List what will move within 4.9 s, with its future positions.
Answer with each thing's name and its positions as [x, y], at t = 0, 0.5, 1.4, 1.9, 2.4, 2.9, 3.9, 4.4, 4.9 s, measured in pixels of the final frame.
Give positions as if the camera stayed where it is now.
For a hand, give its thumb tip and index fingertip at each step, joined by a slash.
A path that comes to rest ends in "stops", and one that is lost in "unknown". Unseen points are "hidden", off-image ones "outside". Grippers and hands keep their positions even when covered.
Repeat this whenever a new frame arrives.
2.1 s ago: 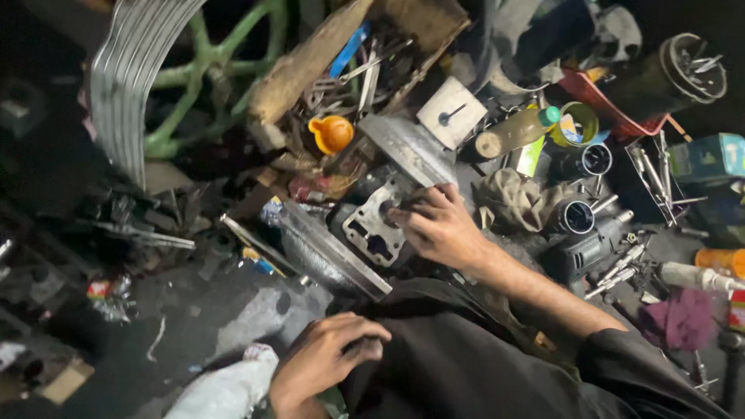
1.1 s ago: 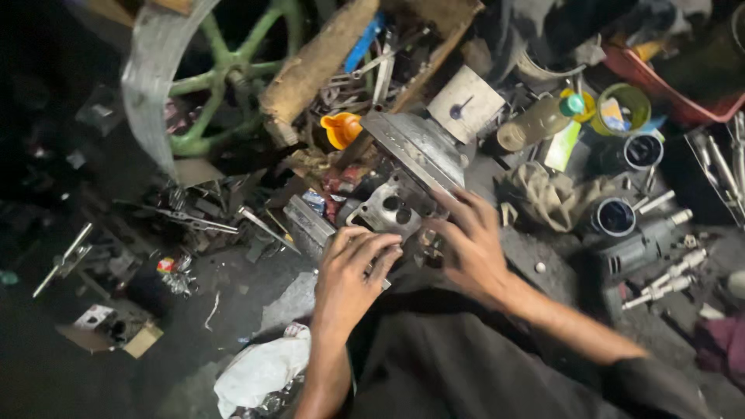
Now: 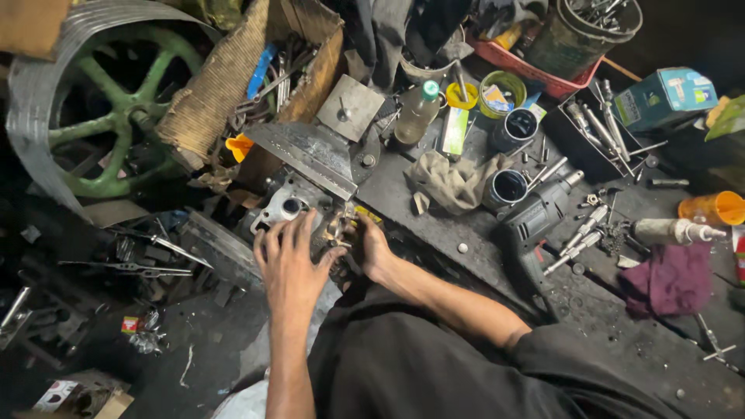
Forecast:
beige cloth rag: [454, 183] [454, 183] [454, 183] [454, 183] [454, 183] [454, 183] [538, 154] [462, 242] [392, 221]
left hand: [344, 252]/[310, 211] [345, 247]/[310, 205] [337, 229]/[305, 199] [336, 229]/[305, 202] [331, 231]/[302, 203] [330, 230]/[300, 203] [330, 227]/[304, 205] [389, 285]/[387, 252] [400, 248]/[390, 222]
right hand: [357, 212]/[341, 218] [356, 210]/[337, 220] [359, 209]/[342, 215] [463, 158]/[465, 134] [460, 166]/[449, 114] [451, 159]/[449, 124] [567, 153]/[599, 115] [474, 279]/[497, 222] [415, 272]/[419, 261]

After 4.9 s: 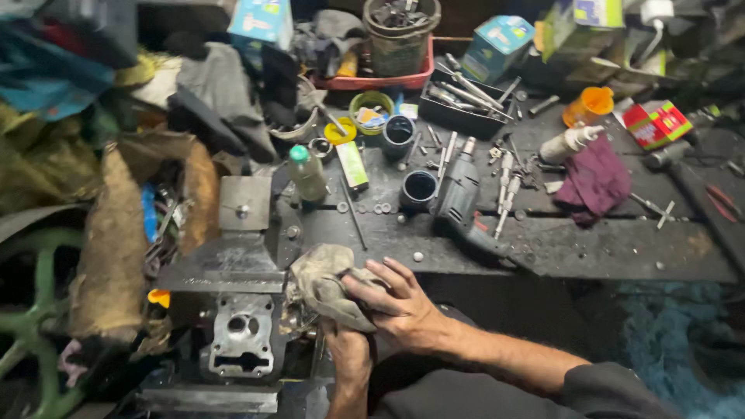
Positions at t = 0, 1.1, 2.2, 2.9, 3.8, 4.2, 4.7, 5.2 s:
beige cloth rag: [332, 285] [483, 176] [472, 87] stops
left hand: [352, 304]/[332, 285] [451, 345]/[463, 321] [266, 360]/[189, 357] [271, 354]/[211, 329] [270, 357]/[229, 317] [276, 353]/[232, 317] [274, 355]/[225, 318] [333, 342]/[333, 327]
right hand: [371, 324]/[367, 313] [514, 142]/[514, 146] [317, 316]/[305, 309] [294, 316]/[293, 322] [301, 322]/[296, 315] [302, 314]/[306, 316] [296, 319]/[298, 319] [309, 223]/[310, 212]

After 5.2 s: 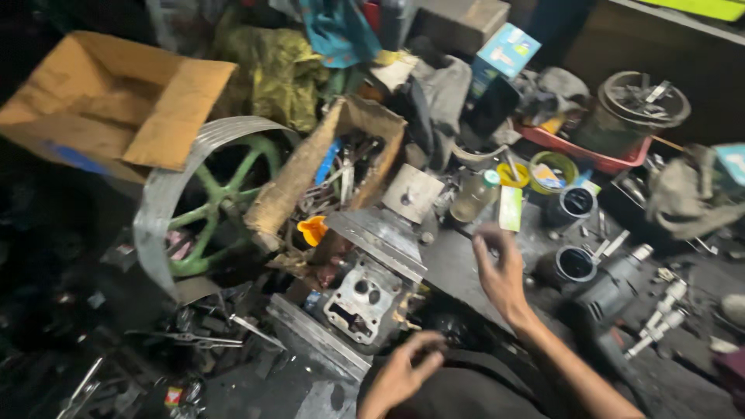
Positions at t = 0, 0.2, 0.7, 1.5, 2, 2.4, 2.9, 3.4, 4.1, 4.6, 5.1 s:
plastic oil bottle with green cap: [474, 197] [474, 197] [490, 267] [438, 328] [502, 256] [494, 198] [489, 196] stops
left hand: [437, 354]/[436, 341] [423, 325]/[418, 323] [398, 312]/[382, 296] [397, 311]/[387, 297] [397, 311]/[389, 297] [404, 311]/[401, 298] [402, 313]/[399, 300] [401, 309]/[400, 297] [401, 312]/[393, 297] [389, 320]/[383, 306] [402, 313]/[395, 296]
right hand: [476, 240]/[480, 231] [466, 210]/[511, 183] [476, 255]/[463, 231] [378, 330]/[387, 285] [490, 273]/[516, 213] [478, 205]/[513, 178] [482, 213]/[500, 172] [484, 228]/[513, 208] [397, 329]/[384, 297] [379, 323]/[365, 292] [436, 310]/[422, 291]

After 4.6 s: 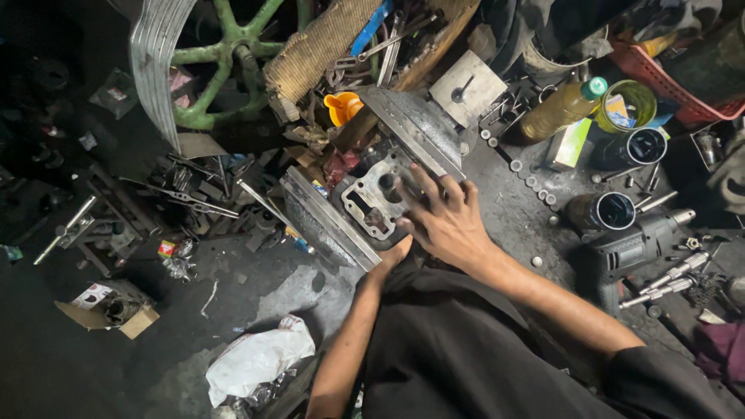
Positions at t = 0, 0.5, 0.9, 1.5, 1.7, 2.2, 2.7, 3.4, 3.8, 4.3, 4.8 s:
left hand: [401, 223]/[398, 209] [416, 220]/[412, 202] [422, 223]/[422, 222] [413, 264]/[393, 246] [401, 279]/[388, 263] [389, 281]/[386, 268] [392, 280]/[393, 270] [401, 267]/[396, 251] [420, 238]/[410, 229] [415, 217]/[419, 214] [411, 233]/[406, 229]
right hand: [404, 222]/[399, 185] [468, 223]/[463, 199] [425, 245]/[427, 211] [447, 263]/[453, 241] [440, 264]/[439, 243] [481, 272]/[462, 244] [395, 295]/[416, 241] [415, 283]/[421, 248] [444, 273]/[451, 260] [420, 192]/[409, 192] [408, 191]/[397, 190]

